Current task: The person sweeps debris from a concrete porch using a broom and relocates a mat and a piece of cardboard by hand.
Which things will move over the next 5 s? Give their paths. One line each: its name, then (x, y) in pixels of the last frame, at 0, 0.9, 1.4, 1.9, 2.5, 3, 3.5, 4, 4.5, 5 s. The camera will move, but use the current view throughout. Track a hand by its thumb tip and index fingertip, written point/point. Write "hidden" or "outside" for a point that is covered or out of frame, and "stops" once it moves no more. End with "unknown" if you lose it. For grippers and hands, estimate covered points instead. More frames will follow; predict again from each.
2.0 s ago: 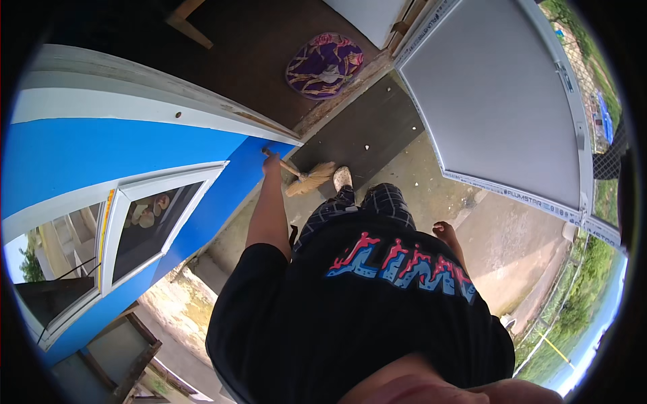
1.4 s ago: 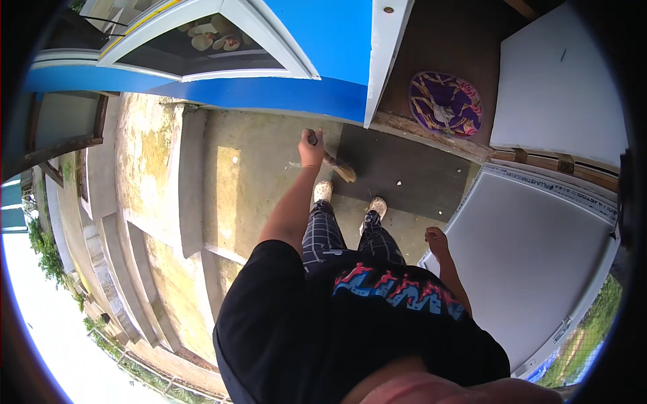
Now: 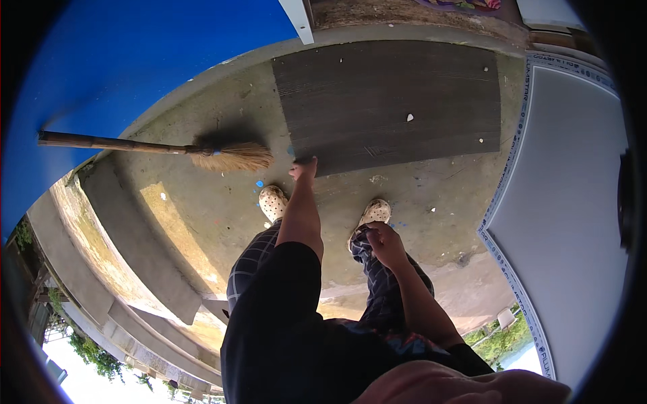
dark rectangular floor mat: (389, 103) (508, 254) (411, 362) (422, 362) (415, 401) outside (326, 392) (298, 373) (251, 365) (235, 346)
left hand: (317, 159)/(295, 165) (462, 315)/(437, 314) outside outside outside outside outside outside outside (269, 388)/(270, 387)
right hand: (371, 235)/(372, 228) (435, 283)/(447, 264) (370, 351)/(374, 339) (366, 358)/(385, 354) outside outside outside (272, 394)/(270, 393) (234, 398)/(232, 397) (245, 390)/(240, 389)

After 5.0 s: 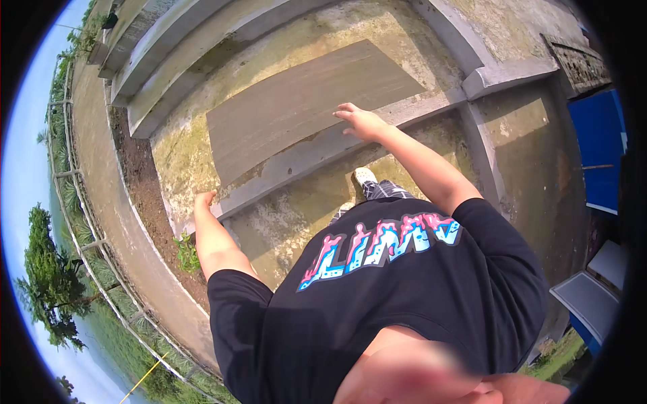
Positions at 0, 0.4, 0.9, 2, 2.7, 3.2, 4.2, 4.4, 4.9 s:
straw broom with wooden handle: (596, 167) (596, 167) (596, 167) (596, 167) (596, 167) (593, 176) (606, 200) (610, 208) (611, 222)
left hand: (227, 184)/(223, 187) (295, 172)/(292, 174) (443, 157)/(439, 147) (573, 215)/(573, 211) (595, 177)/(595, 171) (603, 168)/(605, 161) (616, 193)/(615, 191) (619, 204)/(618, 199) (615, 239)/(614, 236)
right hand: (361, 130)/(354, 116) (454, 245)/(458, 245) (426, 312)/(418, 316) (489, 322)/(488, 320) (555, 298)/(554, 298) (575, 296)/(573, 296) (571, 285)/(568, 285) (572, 288)/(570, 288) (604, 240)/(603, 241)

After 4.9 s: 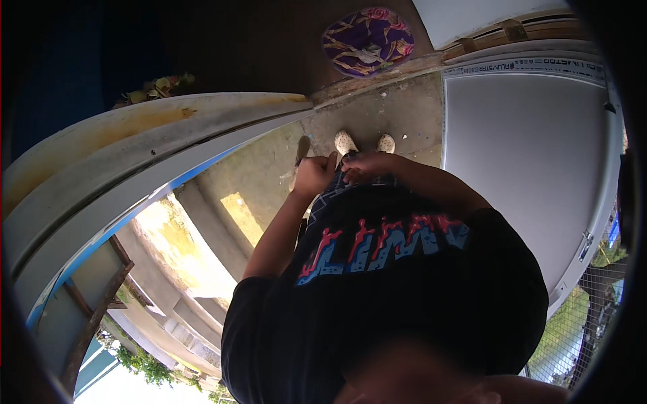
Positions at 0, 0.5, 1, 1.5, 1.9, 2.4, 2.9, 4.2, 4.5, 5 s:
straw broom with wooden handle: (302, 157) (332, 143) (405, 114) (348, 138) (272, 181) (265, 198) (242, 246) (203, 207) (231, 193) (270, 161)
left hand: (333, 158)/(325, 172) (323, 203)/(322, 204) (331, 260)/(332, 264) (343, 287)/(345, 288) (350, 308)/(352, 307) (326, 311)/(327, 310) (285, 306)/(286, 304) (268, 304)/(271, 302) (260, 303)/(262, 301) (255, 316)/(258, 315)
right hand: (347, 167)/(350, 175) (343, 153)/(347, 155) (419, 131)/(418, 134) (367, 158)/(370, 163) (282, 191)/(283, 193) (265, 244)/(268, 243) (225, 253)/(225, 252) (188, 226)/(188, 226) (205, 231)/(204, 232) (249, 190)/(250, 192)

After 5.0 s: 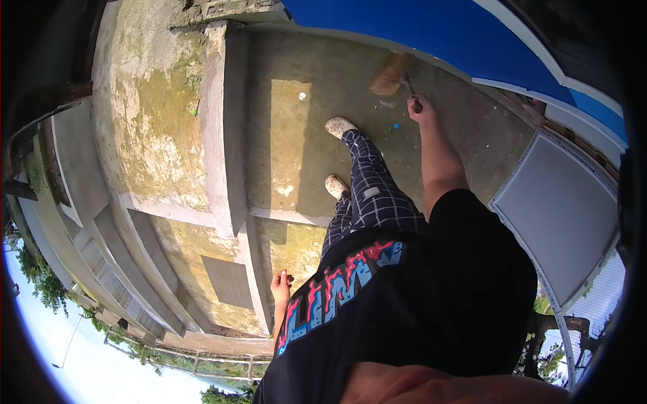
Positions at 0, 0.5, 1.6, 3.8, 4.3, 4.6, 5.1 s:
straw broom with wooden handle: (404, 82) (302, 143) (286, 138) (486, 142) (497, 169) (496, 148) (511, 130)
left hand: (283, 273)/(286, 272) (282, 279)/(284, 279) (340, 306)/(342, 304) (327, 231)/(320, 230) (355, 192)/(345, 191) (392, 142)/(382, 139) (453, 127)/(445, 125)
right hand: (403, 93)/(405, 95) (316, 175)/(321, 180) (312, 168)/(313, 152) (471, 166)/(471, 169) (483, 177)/(481, 177) (483, 172)/(479, 172) (501, 139)/(499, 139)

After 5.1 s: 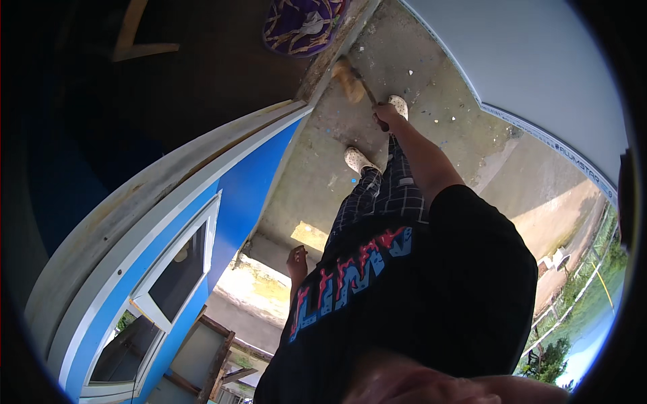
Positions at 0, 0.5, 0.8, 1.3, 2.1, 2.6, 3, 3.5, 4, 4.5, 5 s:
straw broom with wooden handle: (362, 86) (359, 137) (386, 35) (379, 42) (387, 7) (382, 14) (415, 42) (394, 64) (370, 103) (394, 113) (435, 149)
crumpled grey cloth: (312, 23) (312, 23) (312, 23) (312, 23) (324, 35) (316, 79) (297, 127) (293, 192) (293, 219) (276, 253) (283, 221)
left hand: (301, 249)/(302, 247) (326, 148)/(326, 145) (334, 110)/(333, 107) (328, 56)/(323, 52) (324, 46)/(315, 46) (324, 89)/(315, 90) (304, 141)/(291, 139) (298, 201)/(288, 200) (295, 226)/(287, 225) (278, 254)/(272, 251) (285, 226)/(276, 215)
right hand: (370, 112)/(369, 114) (373, 144)/(377, 142) (408, 72)/(410, 75) (407, 70)/(408, 72) (408, 26)/(410, 27) (390, 27)/(392, 29) (410, 54)/(410, 55) (406, 82)/(407, 83) (387, 127)/(391, 131) (392, 155)/(391, 151) (429, 180)/(428, 180)

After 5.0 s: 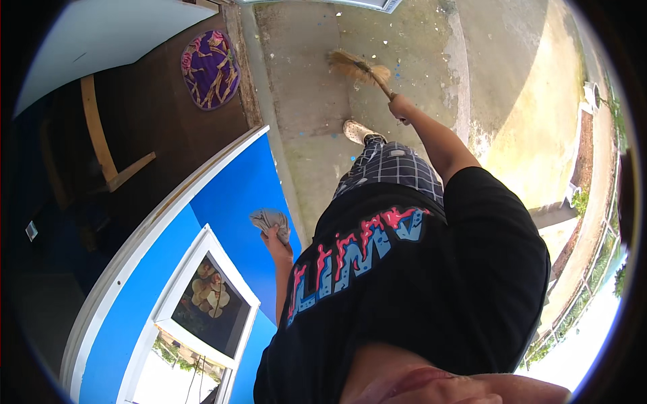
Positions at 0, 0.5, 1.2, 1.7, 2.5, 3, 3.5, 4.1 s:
straw broom with wooden handle: (372, 76) (465, 194) (459, 68) (506, 144) (511, 61) outside outside outside
crumpled grey cloth: (270, 223) (278, 177) (395, 61) hidden outside hidden hidden hidden
white aluminium screen door: (359, 4) (359, 4) (359, 4) outside outside (186, 53) (262, 73) (328, 101)
left hand: (277, 227)/(269, 223) (276, 185)/(271, 177) (393, 83)/(366, 40) unknown
right hand: (391, 106)/(392, 106) (444, 200)/(445, 204) (465, 112)/(469, 116) (491, 136)/(493, 137) (504, 76)/(507, 77) outside (475, 1)/outside outside

